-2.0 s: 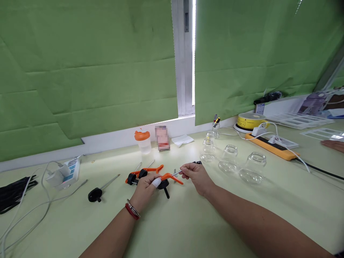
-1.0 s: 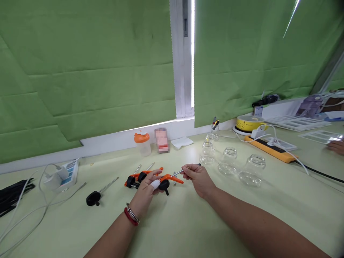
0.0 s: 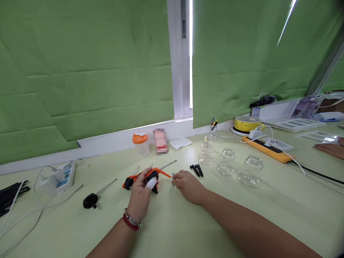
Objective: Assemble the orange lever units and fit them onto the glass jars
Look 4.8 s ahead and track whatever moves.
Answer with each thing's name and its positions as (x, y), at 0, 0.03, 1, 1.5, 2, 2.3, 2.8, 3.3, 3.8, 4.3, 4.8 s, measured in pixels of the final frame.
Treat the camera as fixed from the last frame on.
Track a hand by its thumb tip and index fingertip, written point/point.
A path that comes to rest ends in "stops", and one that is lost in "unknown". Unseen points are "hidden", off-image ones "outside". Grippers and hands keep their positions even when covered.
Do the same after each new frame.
black cap with metal spout and orange lever: (153, 176) (153, 176) (157, 179) (157, 180) (159, 183) (164, 186) (171, 194) (172, 196) (172, 198) (170, 198) (166, 195)
small metal pin: (174, 183) (174, 184) (174, 187) (174, 189) (174, 187) (173, 186) (173, 183) (171, 188) (170, 191) (168, 193) hidden
left hand: (155, 177)/(152, 168) (155, 177)/(152, 168) (160, 183)/(158, 172) (161, 184)/(159, 172) (163, 186)/(162, 175) (168, 191)/(168, 179) (175, 201)/(177, 184) (178, 205)/(180, 186) (178, 208)/(176, 193) (179, 207)/(175, 194) (176, 202)/(171, 191)

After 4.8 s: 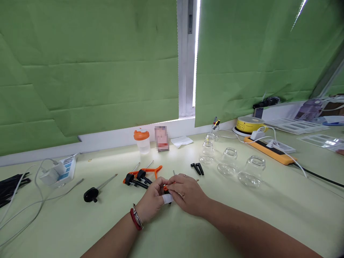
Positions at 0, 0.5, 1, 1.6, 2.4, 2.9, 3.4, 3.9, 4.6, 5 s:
black cap with metal spout and orange lever: (167, 191) (170, 202) (167, 192) (160, 184) (155, 179) (156, 182) (155, 183) (156, 184) (156, 181) (159, 177)
black plastic handle piece: (196, 168) (196, 168) (194, 164) (194, 166) (178, 179) (175, 184) (174, 186) stops
left hand: (177, 199)/(172, 188) (176, 204)/(176, 193) (169, 200)/(172, 187) (165, 183)/(165, 181) (160, 175)/(160, 174) (167, 186)/(164, 176) (166, 189)/(162, 177) (166, 190)/(163, 176) (163, 187)/(157, 170) (170, 192)/(158, 167)
right hand: (173, 191)/(166, 193) (173, 200)/(163, 200) (192, 164)/(190, 164) (195, 168)/(198, 169) (179, 180)/(175, 179) (177, 185)/(173, 185) (176, 189)/(173, 188) (176, 190)/(171, 189) (173, 192)/(164, 186) (172, 193)/(166, 187)

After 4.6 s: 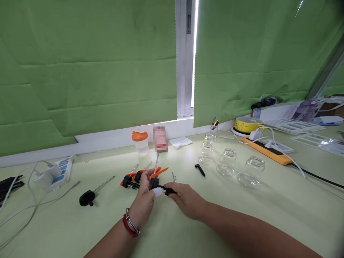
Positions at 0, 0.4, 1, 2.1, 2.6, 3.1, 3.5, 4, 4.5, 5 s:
black cap with metal spout and orange lever: (154, 183) (157, 180) (162, 185) (164, 184) (164, 183) (166, 184) (167, 183) (166, 183) stops
black plastic handle piece: (170, 191) (171, 190) (172, 203) (173, 208) (175, 208) (176, 213) (176, 211) (176, 212) (175, 212) (172, 206)
left hand: (161, 190)/(156, 172) (168, 195)/(156, 169) (178, 212)/(164, 169) (171, 215)/(172, 176) (176, 216)/(174, 176) (174, 218)/(178, 179) (179, 217)/(177, 178) (177, 214)/(176, 177) (176, 216)/(176, 179) (180, 219)/(166, 170)
right hand: (172, 194)/(163, 189) (171, 195)/(164, 190) (168, 198)/(166, 194) (166, 201)/(165, 175) (165, 201)/(163, 178) (163, 200)/(161, 184) (165, 191)/(164, 181) (164, 190)/(164, 181) (163, 191)/(165, 185) (175, 174)/(170, 179)

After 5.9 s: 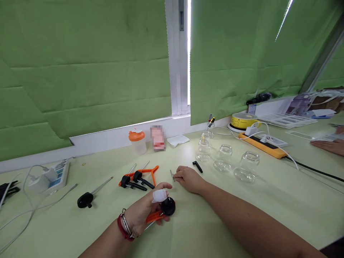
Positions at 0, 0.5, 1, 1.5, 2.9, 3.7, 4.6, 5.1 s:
small metal pin: (174, 179) (175, 179) (176, 181) (170, 191) (171, 199) hidden hidden hidden
left hand: (167, 192)/(172, 186) (166, 191)/(172, 189) (168, 194)/(173, 192) (168, 195)/(175, 195) (170, 197)/(174, 198) (170, 199)/(172, 199) (168, 193)/(172, 198) (167, 192)/(172, 198)
right hand: (176, 179)/(174, 183) (178, 178)/(175, 181) (180, 179)/(178, 181) (171, 189)/(169, 188) (171, 213)/(171, 201) (173, 215)/(172, 201) (170, 214)/(173, 199) (169, 213)/(174, 199)

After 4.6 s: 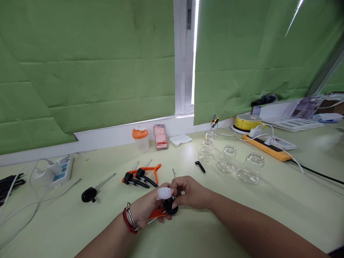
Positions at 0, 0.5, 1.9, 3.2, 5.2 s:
black cap with metal spout and orange lever: (170, 206) (170, 206) (170, 206) (154, 170) (139, 172)
black plastic handle piece: (168, 201) (168, 201) (167, 200) (145, 181) (157, 181)
left hand: (171, 191)/(175, 196) (171, 190)/(175, 195) (170, 188)/(174, 197) (145, 183)/(151, 162) (146, 168)/(139, 166)
right hand: (173, 211)/(176, 197) (173, 210)/(177, 197) (172, 209)/(174, 197) (170, 190)/(173, 187) (170, 190)/(165, 189)

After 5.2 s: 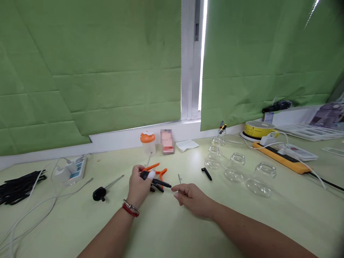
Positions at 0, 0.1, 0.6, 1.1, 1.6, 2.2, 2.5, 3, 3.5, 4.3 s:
black cap with metal spout and orange lever: (146, 174) (132, 169) (126, 183) (121, 183) stops
black cap with metal spout: (99, 193) (99, 193) (99, 193) (100, 193) (101, 193) (134, 188) (163, 197) (166, 197) (166, 193) (171, 199)
orange lever: (162, 173) (162, 173) (162, 173) (162, 173) (160, 174) (180, 179) (186, 178) (184, 176) (180, 186) (179, 191)
black plastic handle piece: (163, 184) (148, 187) (132, 193) stops
left hand: (153, 171)/(146, 169) (140, 166)/(134, 165) (128, 178)/(127, 174) (115, 175)/(110, 171) (109, 186)/(105, 188) (143, 178)/(141, 182) (169, 191)/(168, 196) (170, 192)/(170, 197) (175, 197)/(169, 190) (181, 207)/(176, 189)
right hand: (175, 194)/(170, 193) (176, 194)/(172, 190) (183, 185)/(180, 184) (176, 191)/(168, 184) (162, 192)/(163, 188) (182, 179)/(181, 179) (194, 177)/(193, 177) (194, 179)/(188, 176) (188, 193)/(182, 187) (189, 200)/(182, 197)

